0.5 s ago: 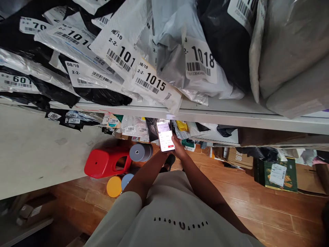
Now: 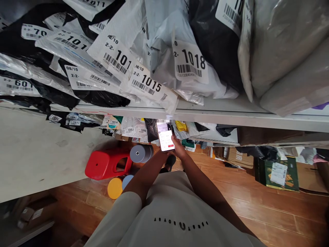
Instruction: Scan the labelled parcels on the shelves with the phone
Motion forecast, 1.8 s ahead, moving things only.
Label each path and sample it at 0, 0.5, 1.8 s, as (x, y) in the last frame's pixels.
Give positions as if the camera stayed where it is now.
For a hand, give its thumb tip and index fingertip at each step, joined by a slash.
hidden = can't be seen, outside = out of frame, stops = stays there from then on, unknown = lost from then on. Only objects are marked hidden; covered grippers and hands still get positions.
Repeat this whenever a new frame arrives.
smartphone with lit screen: (166, 137) (174, 148) (175, 155)
right hand: (170, 136)/(165, 136) (181, 150)/(174, 142) (182, 156)/(176, 152)

